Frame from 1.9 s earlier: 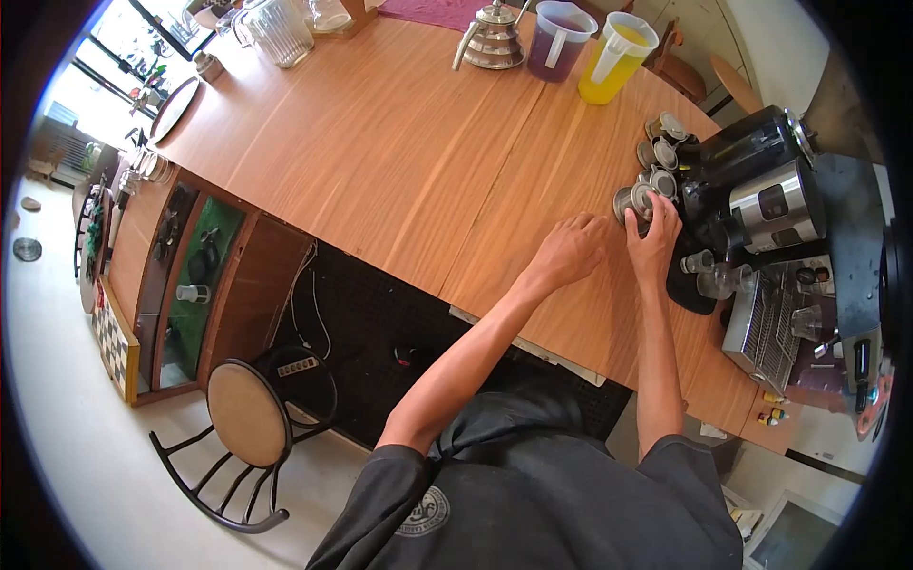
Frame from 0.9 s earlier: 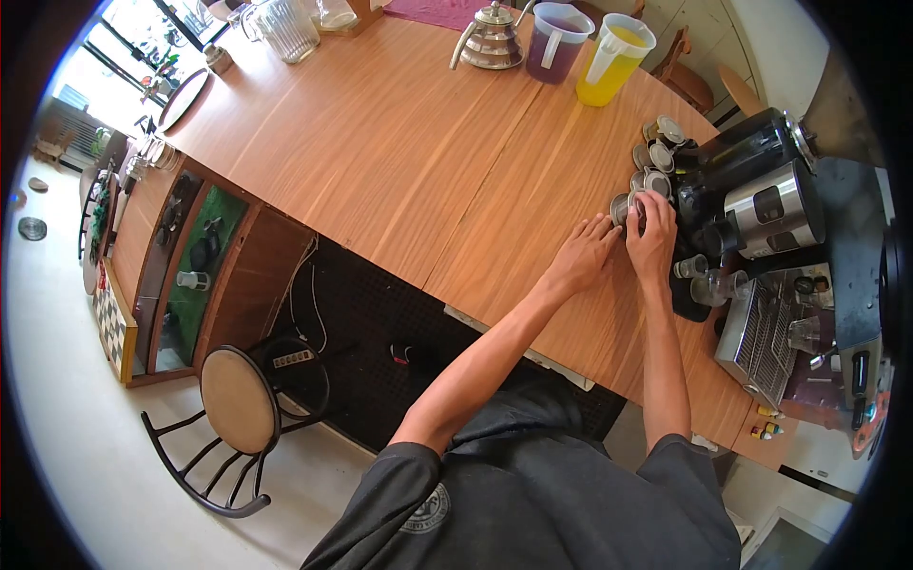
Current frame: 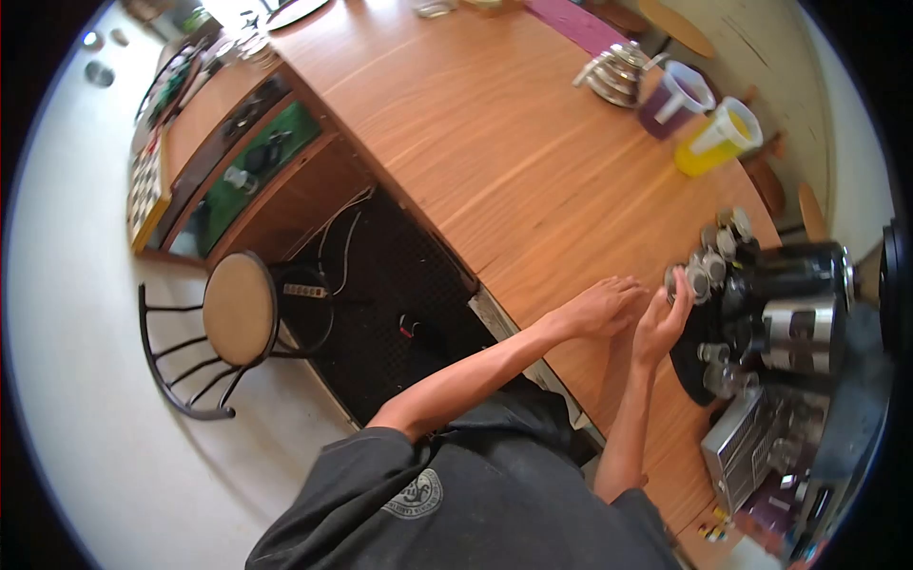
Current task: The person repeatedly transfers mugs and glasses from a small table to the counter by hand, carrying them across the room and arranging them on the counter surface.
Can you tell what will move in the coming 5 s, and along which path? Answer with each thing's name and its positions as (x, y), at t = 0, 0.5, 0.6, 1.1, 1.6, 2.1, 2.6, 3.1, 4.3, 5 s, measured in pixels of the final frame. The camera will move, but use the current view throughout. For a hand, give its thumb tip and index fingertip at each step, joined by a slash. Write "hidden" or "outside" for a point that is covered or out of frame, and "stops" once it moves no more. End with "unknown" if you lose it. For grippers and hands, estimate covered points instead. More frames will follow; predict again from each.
left hand: (625, 321)/(646, 288) (512, 351)/(529, 322) (507, 362)/(523, 334) (510, 466)/(526, 454) outside outside outside outside outside outside
right hand: (665, 288)/(676, 269) (594, 334)/(599, 314) (592, 359)/(598, 340) (566, 521)/(578, 509) outside outside outside outside outside outside

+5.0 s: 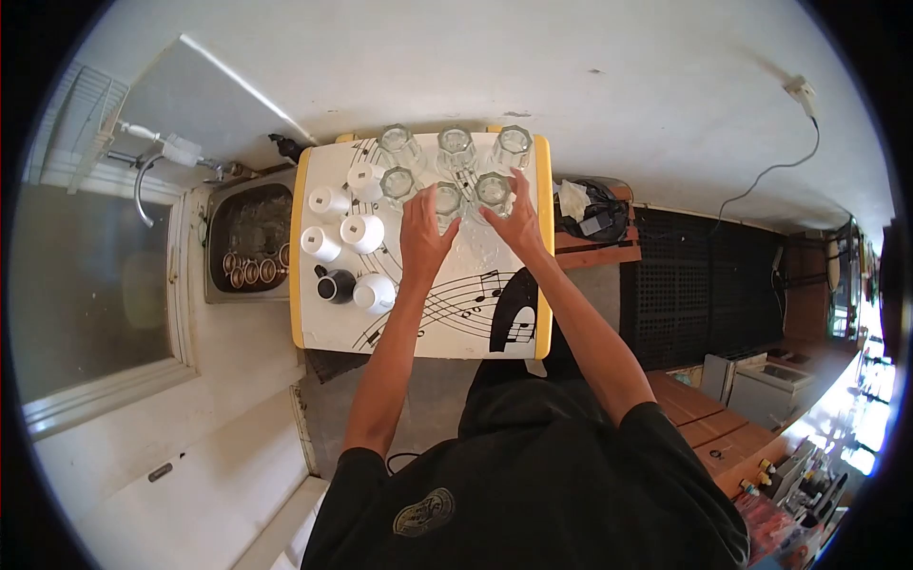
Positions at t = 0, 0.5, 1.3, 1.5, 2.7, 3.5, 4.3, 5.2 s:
clear faceted drinking glass: (447, 202) (446, 209) (502, 237) (527, 242) (801, 304) (841, 286) (855, 325) (866, 328)
clear faceted drinking glass: (492, 195) (492, 199) (617, 296) (653, 297) (791, 343) (827, 324) (839, 350) (852, 345)
left hand: (458, 221)/(435, 185) (469, 218)/(431, 192) (524, 252)/(496, 211) (543, 253)/(514, 214) (801, 316)/(802, 289) (838, 297)/(840, 279) (851, 331)/(854, 322) (862, 333)/(864, 326)
right hand: (481, 206)/(511, 169) (480, 219)/(506, 182) (605, 310)/(639, 280) (654, 310)/(675, 283) (797, 340)/(801, 345) (833, 316)/(833, 327) (845, 343)/(842, 357) (857, 340)/(855, 349)

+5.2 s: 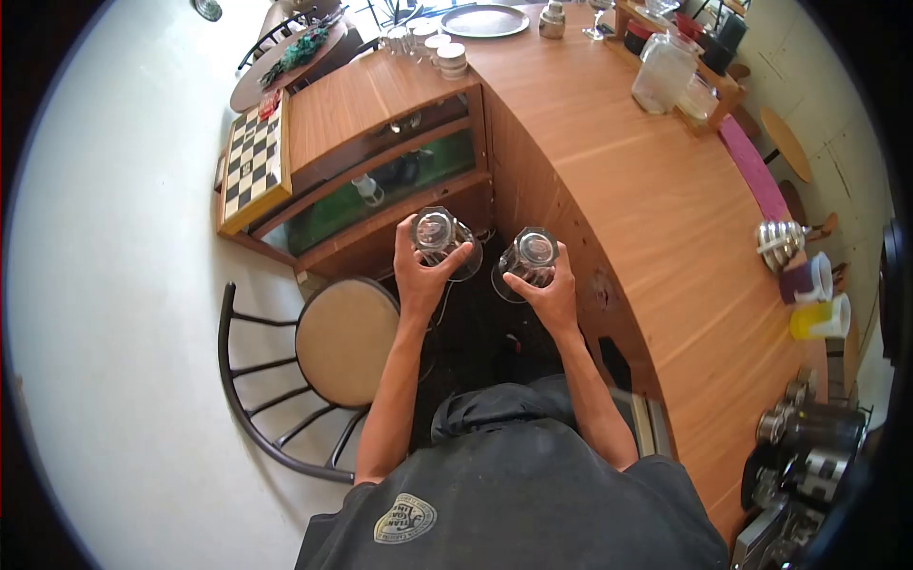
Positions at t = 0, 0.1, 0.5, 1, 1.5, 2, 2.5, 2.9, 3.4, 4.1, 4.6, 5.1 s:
clear faceted drinking glass: (442, 239) (435, 192) (405, 78) (402, 57) (409, 52) (409, 52) (409, 52) (409, 52) (409, 52) (409, 52) hidden hidden
clear faceted drinking glass: (526, 262) (518, 220) (473, 104) (421, 63) (416, 61) (417, 61) (416, 62) (421, 58) (421, 58) (421, 58) hidden hidden
left hand: (467, 246)/(429, 215) (460, 197)/(422, 171) (424, 74)/(397, 63) (419, 58)/(398, 50) (407, 81)/(389, 73) (430, 96)/(403, 67) (432, 93)/(403, 66) (436, 90)/(405, 64) (441, 86)/(408, 68) (472, 171)/(463, 156) (482, 401)/(477, 389) (443, 542)/(434, 530)
right hand: (508, 274)/(537, 244) (499, 235)/(526, 204) (459, 123)/(482, 99) (413, 82)/(432, 59) (409, 79)/(428, 56) (413, 84)/(434, 57) (418, 83)/(435, 61) (466, 79)/(465, 75) (484, 84)/(481, 82) (571, 180)/(565, 175) (518, 277)/(511, 278) (465, 422)/(459, 422)

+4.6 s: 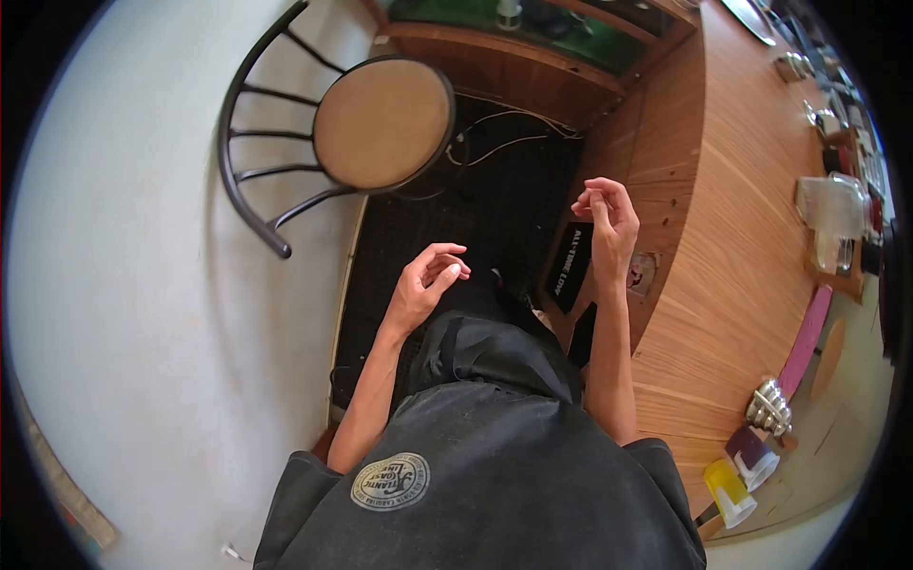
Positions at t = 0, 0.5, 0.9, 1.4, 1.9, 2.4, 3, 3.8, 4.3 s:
left hand: (460, 267)/(464, 250) (318, 373)/(318, 354) (278, 470)/(273, 460) (309, 530)/(306, 524) (315, 551)/(313, 546) outside (326, 567)/(325, 565) (305, 555)/(309, 560) (306, 560)/(308, 564)
right hand: (595, 189)/(588, 183) (427, 272)/(421, 268) (271, 410)/(273, 407) (272, 493)/(276, 492) (282, 525)/(286, 526) (312, 552)/(315, 552) (312, 549)/(307, 546) (302, 545)/(289, 539) (301, 548)/(289, 541)

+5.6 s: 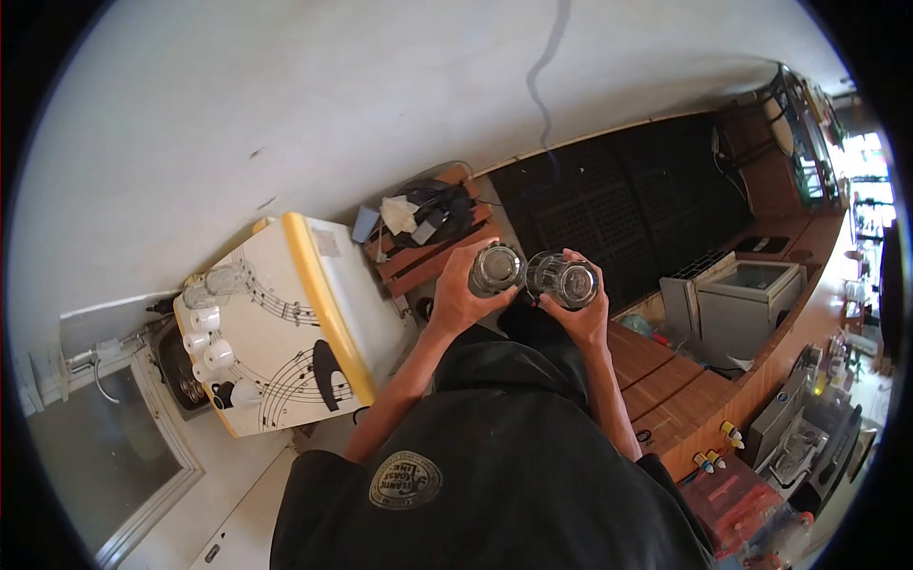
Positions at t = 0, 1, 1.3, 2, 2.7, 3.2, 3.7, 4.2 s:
clear faceted drinking glass: (495, 269) (751, 217) (773, 184) (803, 178) (820, 171) (835, 160) (841, 164) (839, 170)
clear faceted drinking glass: (564, 279) (775, 247) (795, 209) (823, 194) (838, 188) (849, 181) (850, 176) (850, 172)
left hand: (512, 286)/(494, 239) (752, 234)/(757, 205) (775, 198)/(780, 176) (807, 186)/(810, 171) (826, 177)/(825, 164) (841, 167)/(840, 158) (846, 172)/(845, 163) (845, 176)/(844, 168)
right hand: (543, 296)/(571, 253) (749, 249)/(766, 244) (773, 214)/(788, 213) (808, 196)/(816, 194) (828, 186)/(832, 190) (840, 178)/(844, 185) (840, 170)/(844, 178) (841, 166)/(846, 175)

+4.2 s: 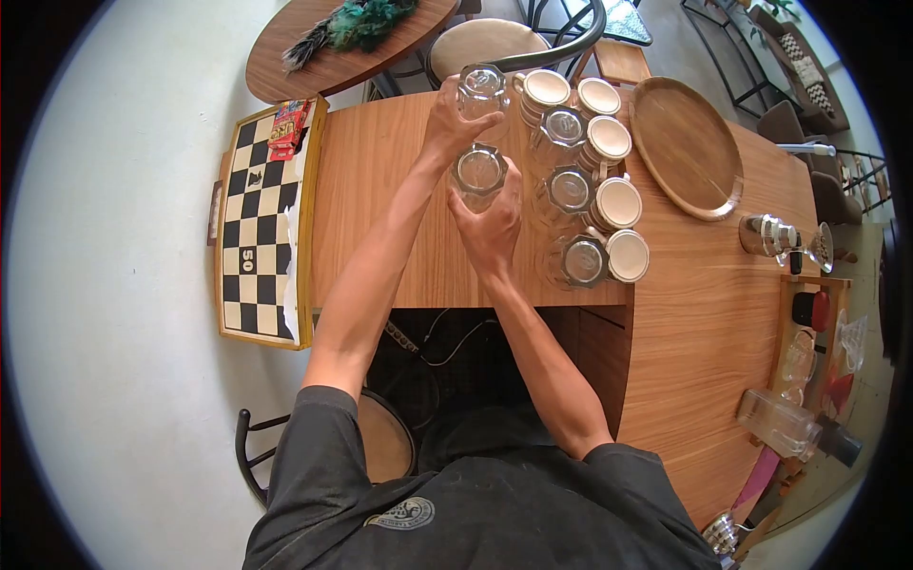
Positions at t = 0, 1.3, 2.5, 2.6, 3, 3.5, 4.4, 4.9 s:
clear faceted drinking glass: (479, 175) (493, 141) (457, 203) (457, 203) hidden hidden hidden hidden
left hand: (507, 116)/(471, 79) (499, 180)/(474, 135) (324, 504)/(328, 493) (333, 537)/(337, 525) outside outside outside outside
right hand: (452, 193)/(498, 154) (476, 241)/(514, 191) (368, 404)/(371, 415) (345, 450)/(347, 461) outside outside outside outside

